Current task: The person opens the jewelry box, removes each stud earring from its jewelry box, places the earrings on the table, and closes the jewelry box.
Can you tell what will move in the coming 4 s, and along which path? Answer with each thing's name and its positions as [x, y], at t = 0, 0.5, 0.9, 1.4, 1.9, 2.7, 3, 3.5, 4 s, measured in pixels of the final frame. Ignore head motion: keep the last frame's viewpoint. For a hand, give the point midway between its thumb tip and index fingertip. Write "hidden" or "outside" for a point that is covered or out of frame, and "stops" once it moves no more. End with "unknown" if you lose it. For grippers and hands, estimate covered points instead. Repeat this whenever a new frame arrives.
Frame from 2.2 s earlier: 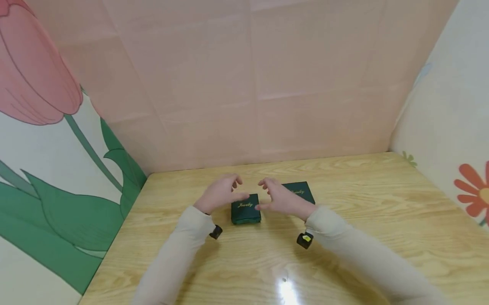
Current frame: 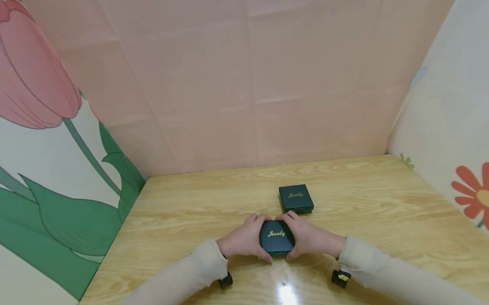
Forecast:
green box lid with gold lettering: [277, 236] [277, 236] [277, 235] [276, 236] [277, 236] [277, 236] [277, 235] [286, 201] [322, 157]
left hand: [283, 239] [274, 239] stops
right hand: [290, 239] [290, 238] [290, 238] [279, 238] [276, 246] [276, 247] [276, 245] [286, 208] [323, 163]

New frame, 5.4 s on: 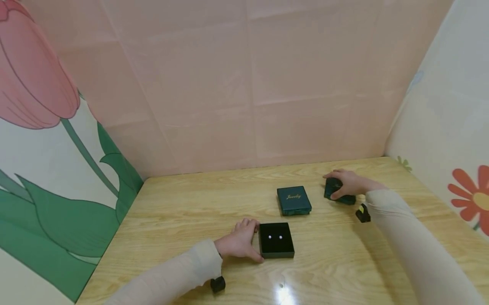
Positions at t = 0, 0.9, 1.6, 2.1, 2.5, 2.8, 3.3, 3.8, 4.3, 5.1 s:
small stud earring: [280, 237] [280, 237] [280, 237] [280, 237] [280, 236] [280, 236] [280, 236] [281, 237] [281, 237] [284, 223]
right hand: [335, 187] [291, 221] [289, 238] [290, 238] [290, 238] [290, 238] [291, 238] [291, 238] [292, 238] [294, 224]

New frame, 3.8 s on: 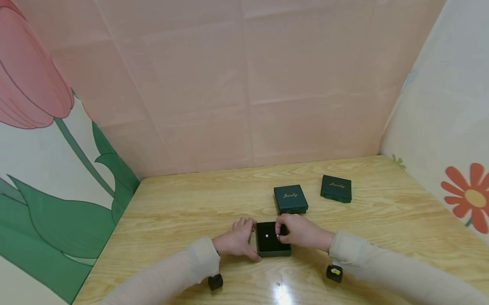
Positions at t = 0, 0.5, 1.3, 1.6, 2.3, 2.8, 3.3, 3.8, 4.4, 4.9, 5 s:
small stud earring: [278, 236] [278, 235] [281, 221] [294, 219] [297, 231] stops
right hand: [288, 237] [288, 236] [291, 223] [303, 220] [308, 231] [308, 231] [307, 231] [291, 218] [276, 233] [275, 237] [275, 237]

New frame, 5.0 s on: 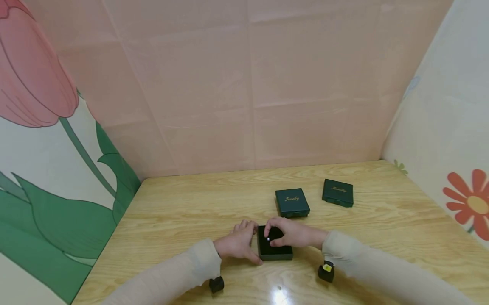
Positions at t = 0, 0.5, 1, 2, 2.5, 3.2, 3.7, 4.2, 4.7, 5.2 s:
small stud earring: [268, 239] [269, 240] [269, 240] [269, 239] [272, 233] [297, 227] [302, 231] [301, 235] [302, 238] [303, 239]
right hand: [277, 240] [277, 241] [278, 241] [277, 240] [280, 234] [306, 227] [311, 231] [310, 236] [310, 239] [310, 240]

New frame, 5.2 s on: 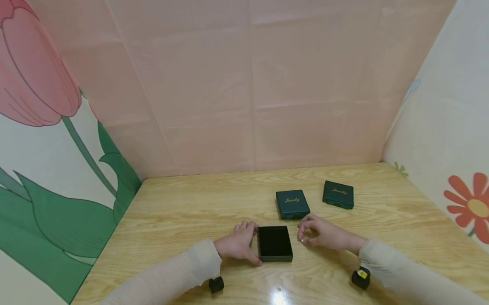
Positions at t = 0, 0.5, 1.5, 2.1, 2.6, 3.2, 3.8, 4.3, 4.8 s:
green box lid with gold lettering: [338, 193] [338, 193] [338, 193] [338, 194] [326, 185] [295, 200] [274, 239] stops
right hand: [310, 242] [310, 241] [336, 171] [336, 194] [325, 182] [291, 199] [272, 238] [269, 243] [269, 243]

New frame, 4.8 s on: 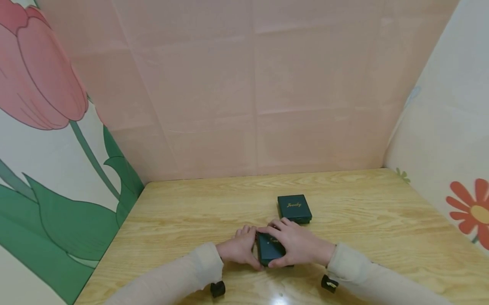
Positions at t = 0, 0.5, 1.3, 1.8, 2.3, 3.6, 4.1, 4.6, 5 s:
dark green jewelry box base: [276, 252] [276, 253] [274, 253] [258, 210] [257, 212] stops
green box lid with gold lettering: [274, 246] [275, 246] [274, 247] [258, 203] [257, 206] stops
left hand: [272, 250] [272, 251] [272, 252] [256, 208] [253, 209] [270, 182] [298, 210] [297, 209] [292, 205]
right hand: [271, 247] [271, 248] [275, 249] [260, 207] [258, 208] [287, 188] [305, 209] [305, 208] [299, 204]

